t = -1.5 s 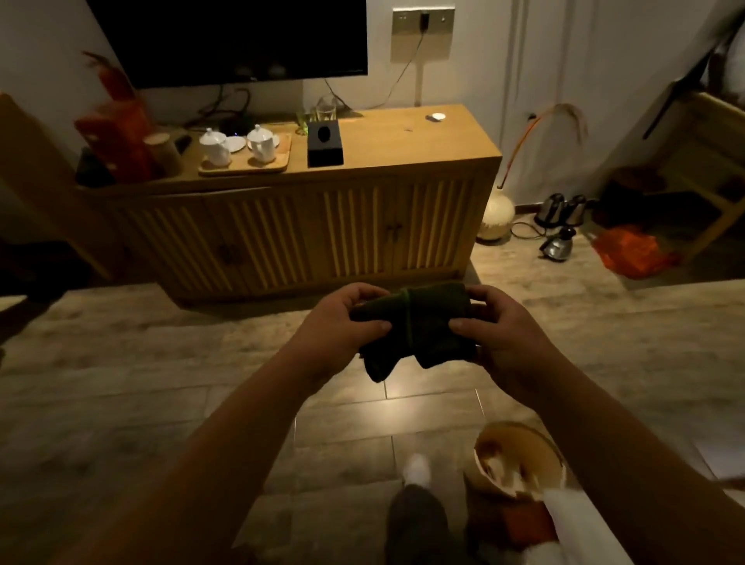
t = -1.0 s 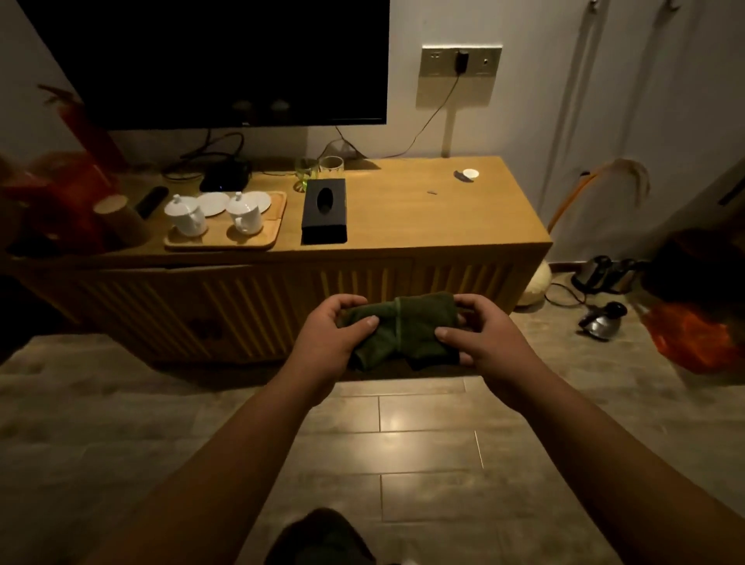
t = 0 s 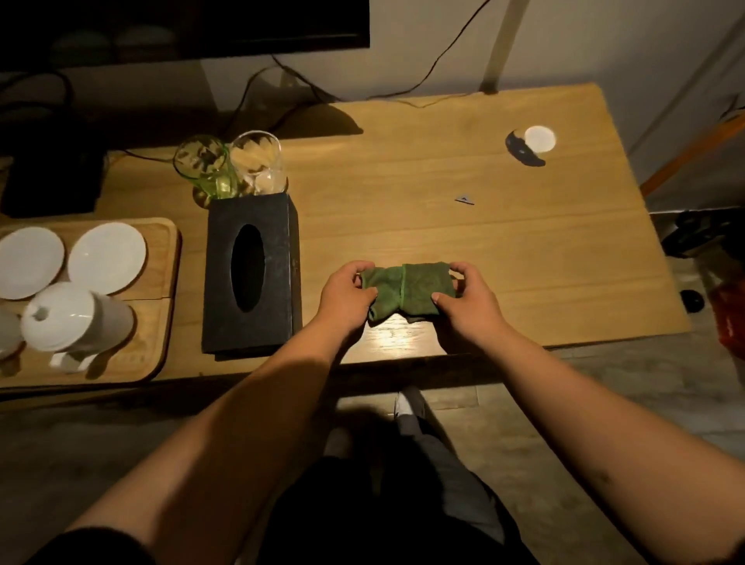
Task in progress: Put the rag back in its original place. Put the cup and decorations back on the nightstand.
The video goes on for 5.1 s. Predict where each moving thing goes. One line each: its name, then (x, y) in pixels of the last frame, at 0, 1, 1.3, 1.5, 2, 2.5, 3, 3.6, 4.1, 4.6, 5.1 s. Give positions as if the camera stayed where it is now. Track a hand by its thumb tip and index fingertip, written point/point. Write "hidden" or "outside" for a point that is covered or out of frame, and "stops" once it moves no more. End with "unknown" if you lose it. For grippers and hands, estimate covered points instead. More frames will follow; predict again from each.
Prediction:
left hand: (371, 293)/(372, 267) (473, 181)/(450, 99) (587, 72)/outside (722, 50)/outside unknown
right hand: (431, 293)/(446, 265) (512, 198)/(555, 127) (618, 100)/outside (719, 95)/outside unknown

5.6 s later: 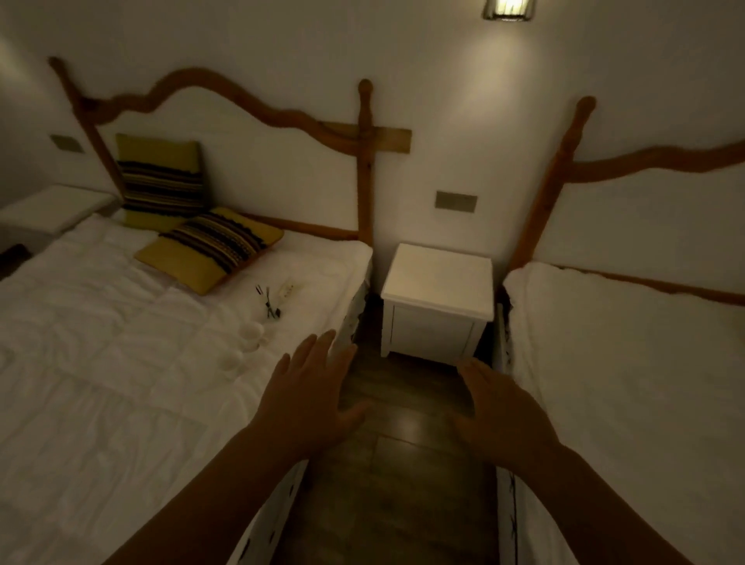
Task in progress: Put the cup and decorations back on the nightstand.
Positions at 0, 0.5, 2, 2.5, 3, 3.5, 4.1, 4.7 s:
white cup: (231, 362) (231, 362) (231, 362) (232, 366) (232, 369) (237, 361) (269, 333) (348, 288)
white cup: (249, 335) (249, 335) (249, 335) (251, 340) (248, 341) (259, 333) (294, 311) (374, 276)
left hand: (372, 400)/(351, 336) (280, 323)/(249, 302) (246, 343)/(213, 345) (246, 358)/(224, 351) (248, 361)/(227, 352) (253, 353)/(232, 343) (285, 328)/(269, 312) (360, 286)/(353, 269)
right hand: (438, 408)/(459, 353) (334, 310)/(336, 278) (253, 343)/(234, 326) (254, 347)/(234, 337) (256, 347)/(233, 342) (264, 343)/(243, 331) (293, 323)/(280, 305) (370, 287)/(365, 268)

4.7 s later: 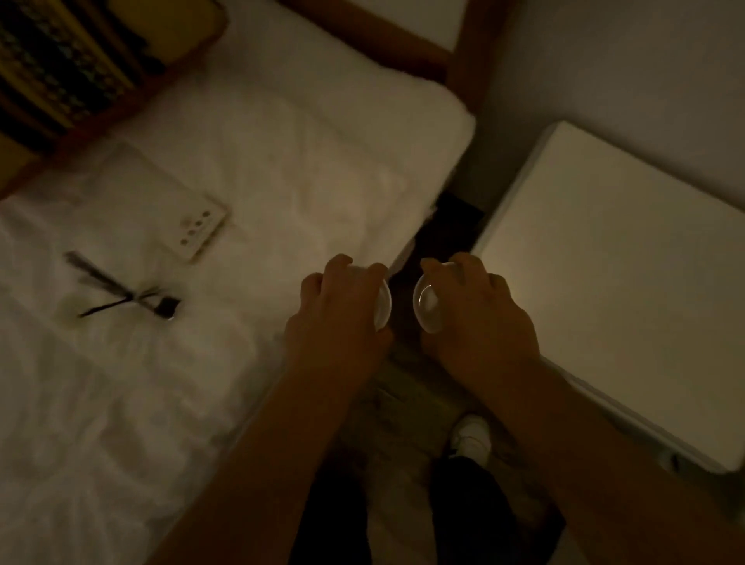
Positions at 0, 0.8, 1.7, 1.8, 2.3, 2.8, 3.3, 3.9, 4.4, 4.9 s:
white cup: (359, 299) (620, 177) (618, 139) (618, 138) (608, 140) stops
white cup: (446, 298) (688, 212) (679, 172) (680, 172) (690, 170) stops
small white no-smoking sign: (194, 226) (194, 226) (194, 226) (194, 226) (194, 226) (194, 226) (194, 226) (194, 226) (194, 228) (206, 236)
left hand: (389, 327)/(382, 264) (627, 211)/(652, 157) (624, 168)/(651, 124) (623, 167)/(653, 122) (637, 172)/(658, 100) (555, 174)/(538, 114) (346, 251)/(304, 213) (166, 309)/(117, 307) (174, 294)/(151, 283) (168, 291)/(149, 283)
right hand: (422, 335)/(426, 260) (641, 230)/(698, 175) (636, 185)/(688, 141) (636, 186)/(689, 141) (630, 189)/(719, 131) (584, 186)/(616, 138) (374, 240)/(370, 190) (202, 263)/(192, 226) (184, 253)/(171, 224) (199, 239)/(185, 242)

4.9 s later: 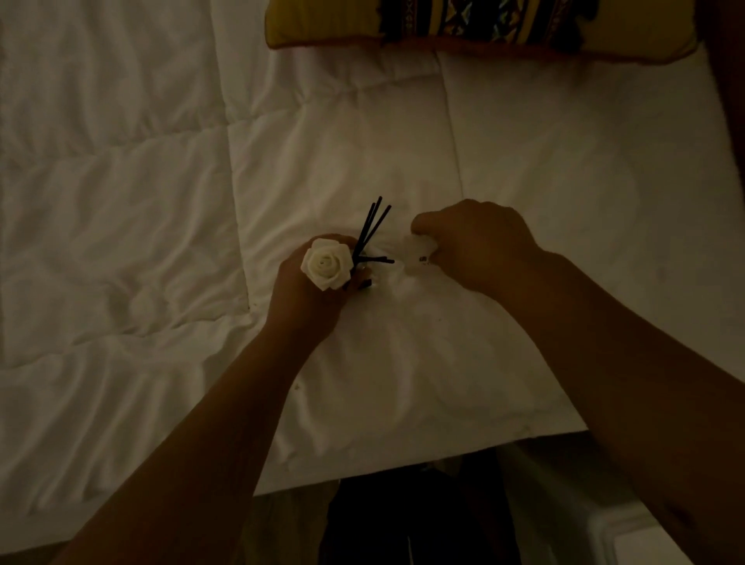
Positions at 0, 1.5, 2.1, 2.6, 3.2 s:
reed diffuser with white rose: (348, 267) outside outside outside outside
small white no-smoking sign: (438, 247) outside outside outside outside
left hand: (365, 273)/(354, 248) outside outside outside outside
right hand: (433, 248)/(415, 235) outside outside outside outside

